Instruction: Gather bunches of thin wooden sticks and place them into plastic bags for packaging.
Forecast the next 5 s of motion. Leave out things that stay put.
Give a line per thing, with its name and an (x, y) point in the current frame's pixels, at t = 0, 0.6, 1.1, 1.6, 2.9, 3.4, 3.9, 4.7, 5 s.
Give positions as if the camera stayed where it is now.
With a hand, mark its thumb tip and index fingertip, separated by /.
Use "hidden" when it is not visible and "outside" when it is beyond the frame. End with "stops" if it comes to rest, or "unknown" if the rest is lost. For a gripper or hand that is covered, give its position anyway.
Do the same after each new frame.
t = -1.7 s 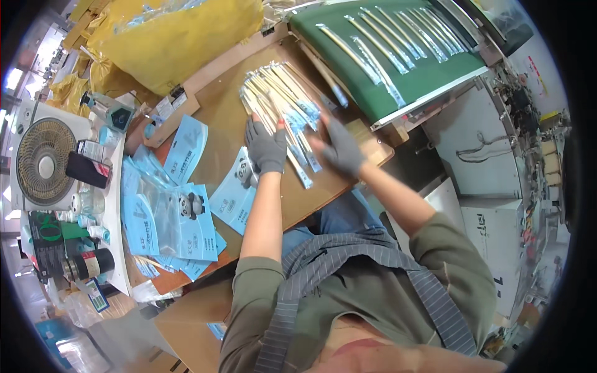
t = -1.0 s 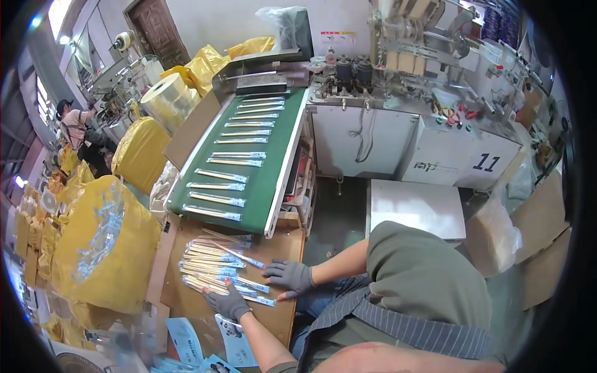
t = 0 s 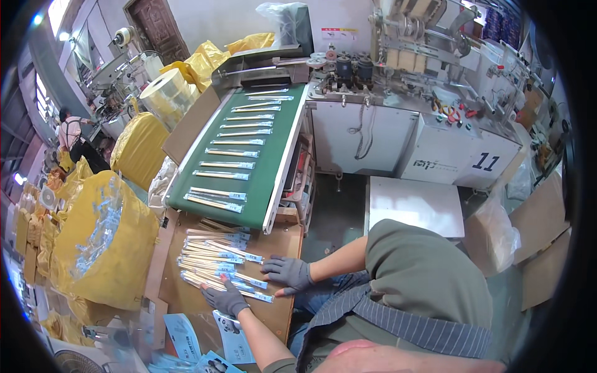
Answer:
bunch of wrapped chopsticks: (213, 260) (213, 260) (213, 260) (213, 260) (215, 277) (308, 310) (314, 326) (322, 319) (311, 325)
blue panda plastic bag: (234, 336) (234, 336) (234, 336) (234, 336) (234, 336) (234, 336) (219, 332) (233, 323) (255, 333)
right hand: (278, 295)/(267, 278) (278, 293)/(267, 278) (244, 142)/(245, 116) (241, 152)/(235, 144) (223, 291)/(185, 258) (270, 301)/(269, 305) (267, 325)/(253, 331) (261, 315)/(250, 313) (292, 312)/(288, 321)

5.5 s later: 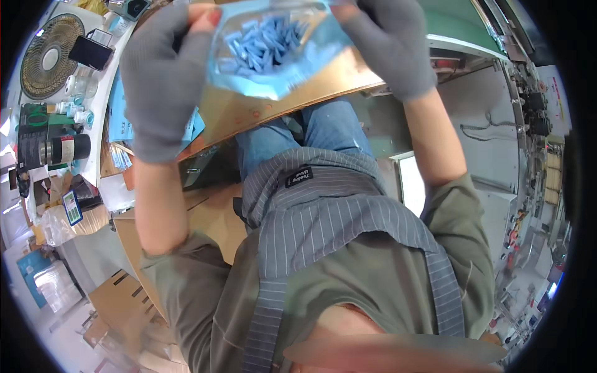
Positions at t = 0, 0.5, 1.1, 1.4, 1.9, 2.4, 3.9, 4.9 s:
bunch of wrapped chopsticks: (266, 47) (283, 54) (172, 274) (186, 251) hidden hidden hidden hidden
blue panda plastic bag: (272, 51) (274, 75) (175, 276) (184, 251) hidden hidden hidden hidden
left hand: (216, 23)/(217, 19) (237, 105)/(257, 93) (179, 282)/(186, 280) (145, 239)/(144, 240) (259, 55)/(238, 41) (241, 40)/(218, 33) (242, 37)/(220, 32) (230, 27)/(202, 21)
right hand: (336, 14)/(337, 12) (240, 169)/(227, 168) (227, 82)/(201, 53) (262, 95)/(255, 76) (279, 91)/(282, 66) unknown

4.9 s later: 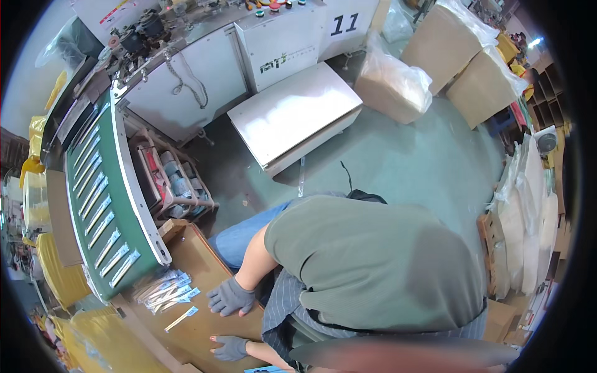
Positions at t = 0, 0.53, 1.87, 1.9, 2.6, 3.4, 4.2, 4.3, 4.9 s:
left hand: (212, 338)/(211, 353) (204, 337)/(204, 354) (200, 332)/(201, 351) (200, 332)/(201, 351) (204, 334)/(205, 352) (206, 333)/(208, 351) (217, 305)/(210, 323) (238, 306)/(228, 320) (256, 338)/(248, 356)
right hand: (244, 317)/(225, 317) (243, 307)/(220, 308) (234, 295)/(211, 296) (233, 295)/(210, 295) (235, 298)/(213, 298) (237, 299)/(216, 300) (223, 285)/(205, 288) (224, 289)/(204, 292) (170, 278)/(141, 277)

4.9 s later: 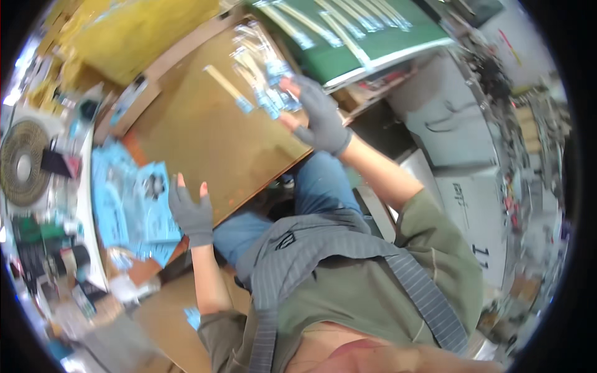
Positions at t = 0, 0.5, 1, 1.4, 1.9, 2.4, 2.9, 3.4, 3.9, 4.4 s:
bunch of wrapped chopsticks: (261, 70) (261, 70) (262, 75) (243, 99) (187, 78) (241, 188) (267, 220) (260, 229) (274, 219) (201, 180)
blue panda plastic bag: (138, 203) (138, 203) (138, 203) (138, 203) (138, 203) (138, 203) (131, 209) (157, 201) (173, 178) (197, 189)
left hand: (200, 184)/(179, 174) (217, 116)/(206, 113) (229, 69)/(221, 80) (209, 76)/(223, 73) (211, 97)/(197, 76) (231, 171)/(251, 144) (173, 206)/(164, 210) (203, 186)/(196, 195) (244, 216)/(238, 215) (164, 156)/(160, 159)
right hand: (288, 117)/(290, 83) (365, 10)/(378, 8) (252, 53)/(279, 38) (226, 77)/(248, 78) (200, 82)/(196, 63) (214, 154)/(202, 133) (232, 179)/(232, 181) (212, 199)/(199, 190) (239, 190)/(230, 188) (236, 119)/(241, 104)

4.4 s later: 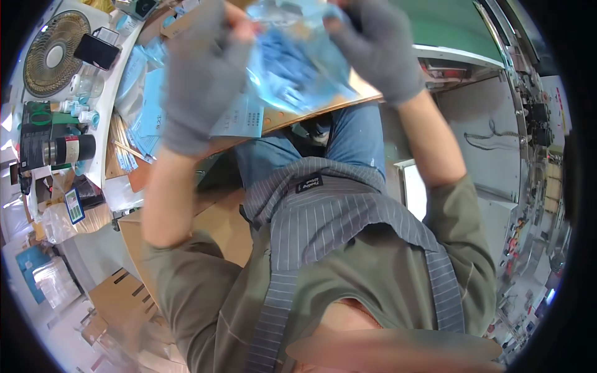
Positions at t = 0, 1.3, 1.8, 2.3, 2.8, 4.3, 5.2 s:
bunch of wrapped chopsticks: (287, 61) (204, 253) hidden hidden hidden hidden hidden
blue panda plastic bag: (294, 58) (199, 258) hidden hidden hidden hidden hidden
blue panda plastic bag: (229, 114) (229, 114) (229, 114) (209, 96) (204, 102) stops
left hand: (250, 28)/(242, 31) (216, 271)/(212, 266) (189, 114)/(185, 103) (273, 86)/(262, 67) (300, 53)/(281, 38) (289, 53)/(275, 43) (318, 45)/(299, 35)
right hand: (331, 29)/(338, 21) (212, 123)/(192, 109) (333, 86)/(332, 72) (323, 102)/(324, 86) (320, 102)/(321, 85) (439, 23)/(468, 33) (455, 24)/(477, 25)

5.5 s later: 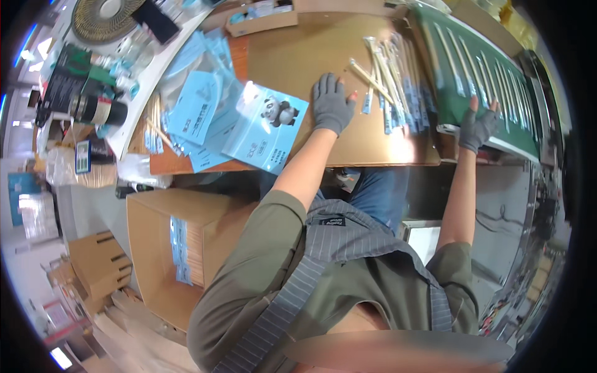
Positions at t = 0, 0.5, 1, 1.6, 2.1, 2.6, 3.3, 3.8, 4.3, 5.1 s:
right hand: (473, 96)/(495, 98) (467, 98)/(491, 104) (467, 95)/(489, 101) (466, 96)/(487, 100) (466, 96)/(486, 100) (465, 95)/(485, 100) (514, 121)/(518, 124) (514, 86)/(521, 93) (508, 94)/(509, 89) (373, 57)/(400, 65)

